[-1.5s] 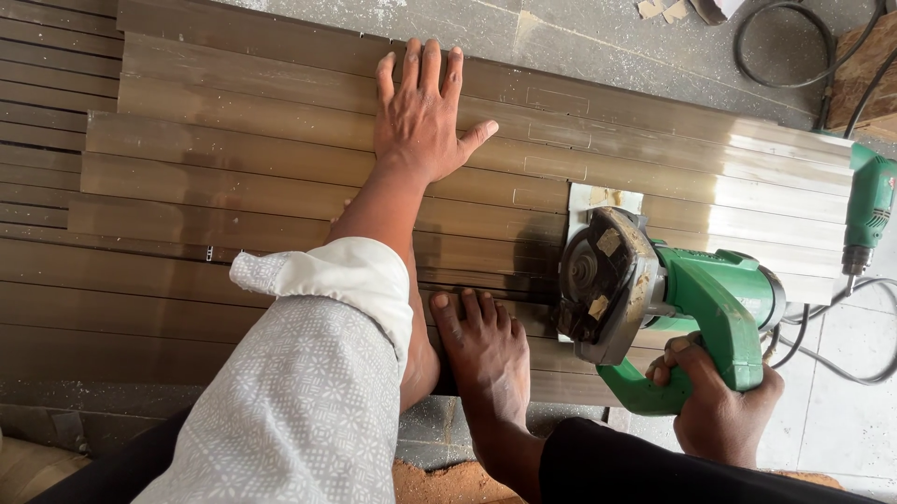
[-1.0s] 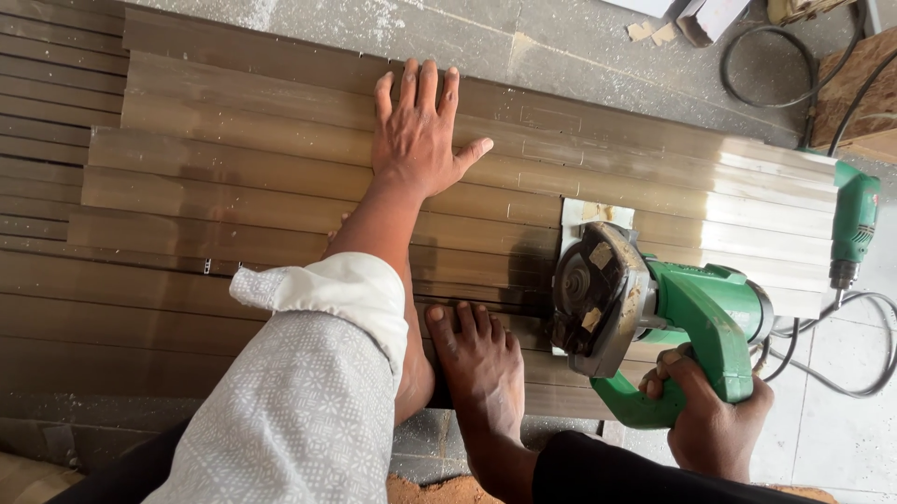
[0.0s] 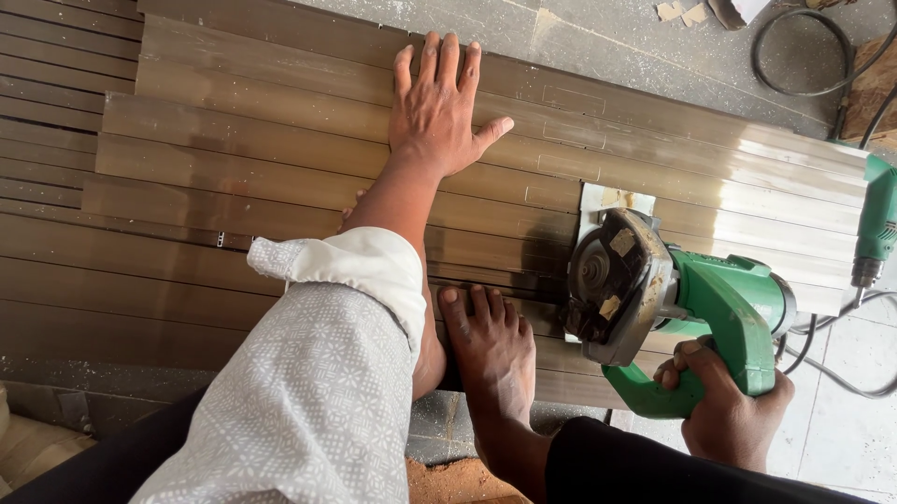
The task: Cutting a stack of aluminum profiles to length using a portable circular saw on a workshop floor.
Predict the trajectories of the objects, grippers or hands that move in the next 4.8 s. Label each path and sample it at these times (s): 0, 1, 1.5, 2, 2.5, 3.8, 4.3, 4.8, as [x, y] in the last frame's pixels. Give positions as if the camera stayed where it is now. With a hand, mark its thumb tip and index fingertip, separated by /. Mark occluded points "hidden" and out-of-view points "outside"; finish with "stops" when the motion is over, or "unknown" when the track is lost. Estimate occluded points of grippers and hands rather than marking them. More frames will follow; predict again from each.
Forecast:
green portable circular saw: [670, 293] [667, 290] [688, 269] [684, 260] stops
right hand: [694, 347]/[691, 348] [683, 349]/[680, 349] [702, 330]/[699, 325] [710, 313]/[708, 310] stops

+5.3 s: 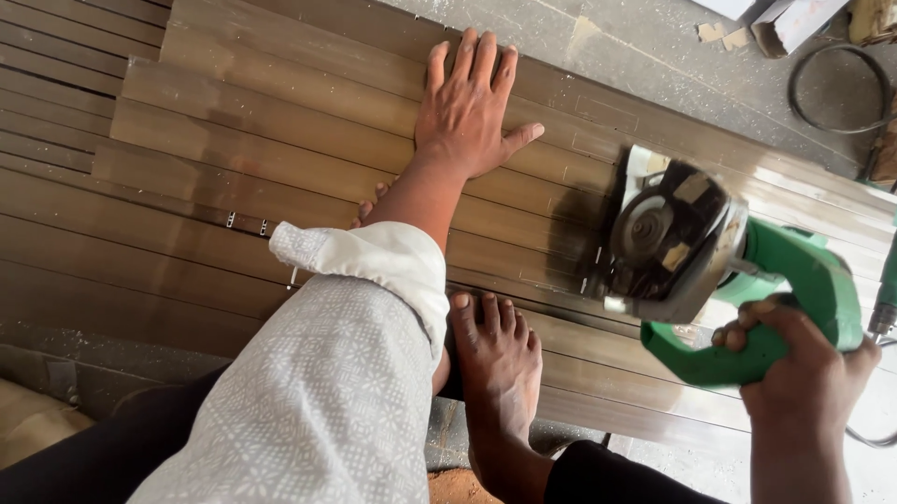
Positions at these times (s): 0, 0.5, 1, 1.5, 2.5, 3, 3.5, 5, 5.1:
green portable circular saw: [739, 255] [729, 244] [727, 243] [727, 242] [747, 212] stops
left hand: [537, 128]/[508, 46] [538, 127]/[509, 45] [536, 126]/[506, 43] [536, 126]/[507, 43] [534, 112]/[500, 50] stops
right hand: [765, 308]/[774, 300] [758, 294]/[761, 290] [753, 294]/[756, 289] [753, 294]/[756, 289] [781, 269]/[786, 267] [774, 268]/[793, 259] [774, 268]/[789, 260] [772, 263]/[793, 255] [779, 260]/[799, 250]

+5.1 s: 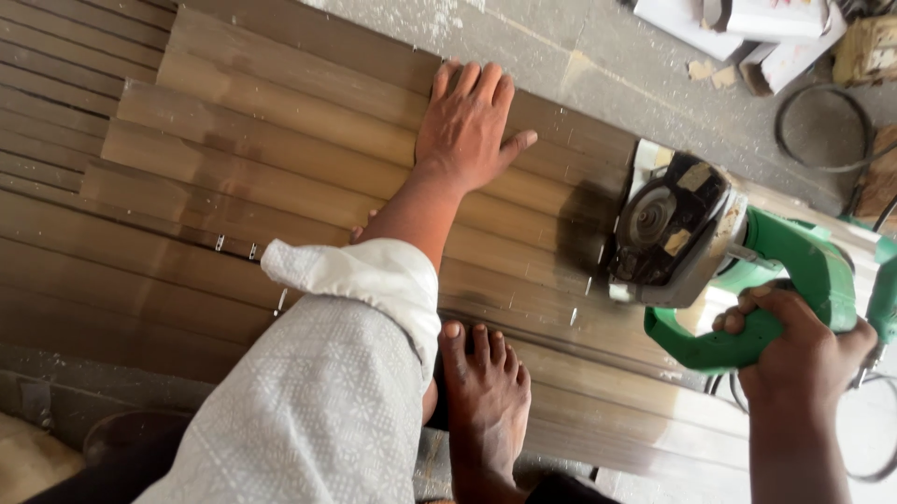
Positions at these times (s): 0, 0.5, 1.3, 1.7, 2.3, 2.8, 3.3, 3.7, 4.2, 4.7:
green portable circular saw: [734, 242] [751, 205] [747, 205] [743, 204] [740, 203] [747, 205] [759, 185] [760, 176] stops
left hand: [533, 136]/[504, 77] [529, 131]/[504, 85] [526, 126]/[503, 82] [526, 125]/[502, 81] [524, 125]/[501, 81] [523, 119]/[501, 83] [495, 104]/[469, 97] stops
right hand: [771, 290]/[791, 281] [784, 258]/[802, 250] [782, 256]/[817, 249] [777, 256]/[808, 249] [774, 249]/[798, 243] [782, 254]/[807, 249] [795, 233]/[798, 233] [793, 229]/[794, 225] [787, 227]/[793, 226] [786, 226]/[795, 224]

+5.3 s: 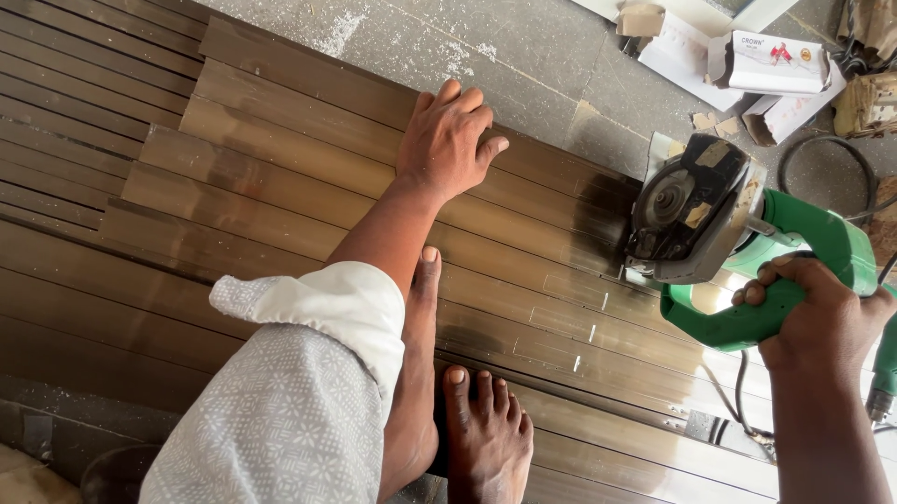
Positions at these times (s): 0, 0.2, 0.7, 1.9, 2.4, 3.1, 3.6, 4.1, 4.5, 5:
green portable circular saw: [753, 218] [751, 216] [762, 217] [681, 190] [684, 188] [683, 187] [698, 194] [674, 236] [673, 229] [670, 229]
right hand: [787, 266]/[806, 262] [787, 267]/[802, 261] [798, 272]/[803, 272] [717, 234]/[753, 238] [718, 233]/[754, 230] [718, 229]/[743, 229] [732, 242]/[756, 243] [711, 286]/[718, 282] [704, 277]/[713, 275] [701, 278]/[706, 281]

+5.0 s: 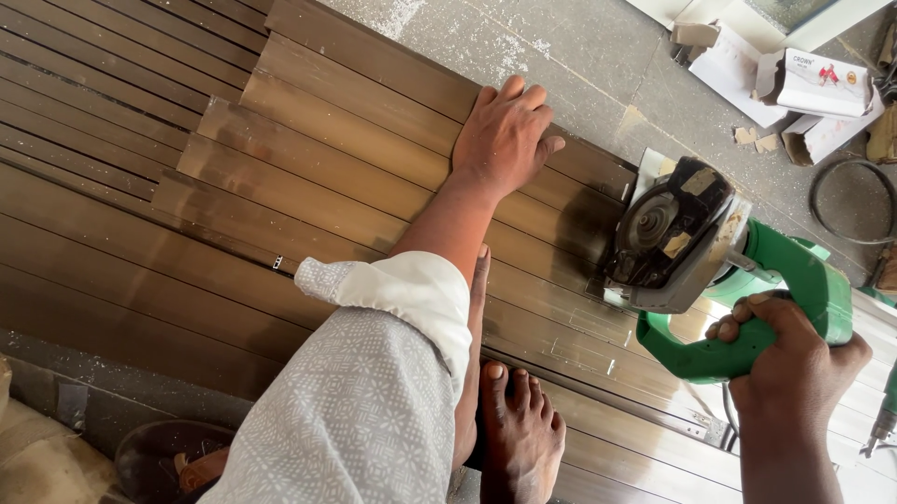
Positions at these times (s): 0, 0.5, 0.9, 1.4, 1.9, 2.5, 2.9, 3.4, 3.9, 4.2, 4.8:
green portable circular saw: [734, 248] [736, 248] [735, 248] [778, 268] [731, 285] [710, 286] [711, 287] [713, 287] [711, 286] [712, 286] [730, 298]
right hand: [764, 300]/[770, 303] [763, 298]/[769, 299] [761, 299]/[766, 300] [817, 323]/[815, 321] [765, 346]/[766, 340] [739, 343]/[741, 340] [739, 343]/[740, 344] [741, 341]/[740, 345] [741, 342]/[740, 343] [745, 342]/[746, 341] [764, 358]/[758, 358]

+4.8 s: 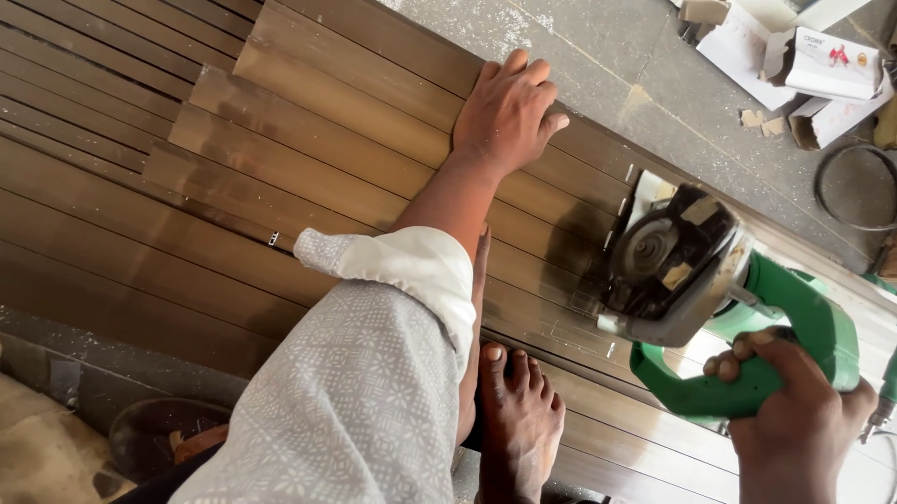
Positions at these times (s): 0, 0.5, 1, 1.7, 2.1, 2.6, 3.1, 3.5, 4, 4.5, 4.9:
green portable circular saw: [737, 281] [725, 266] [717, 263] [720, 299] [703, 311] [703, 304] [703, 305] [701, 304] [700, 303] [710, 305] [718, 336]
right hand: [770, 342]/[763, 342] [752, 322]/[752, 322] [743, 320]/[746, 315] [748, 359]/[751, 348] [725, 377]/[727, 364] [721, 376]/[722, 363] [716, 379]/[719, 367] [703, 387]/[700, 375] [702, 382]/[698, 374] [733, 394]/[738, 377] [754, 404]/[752, 379]

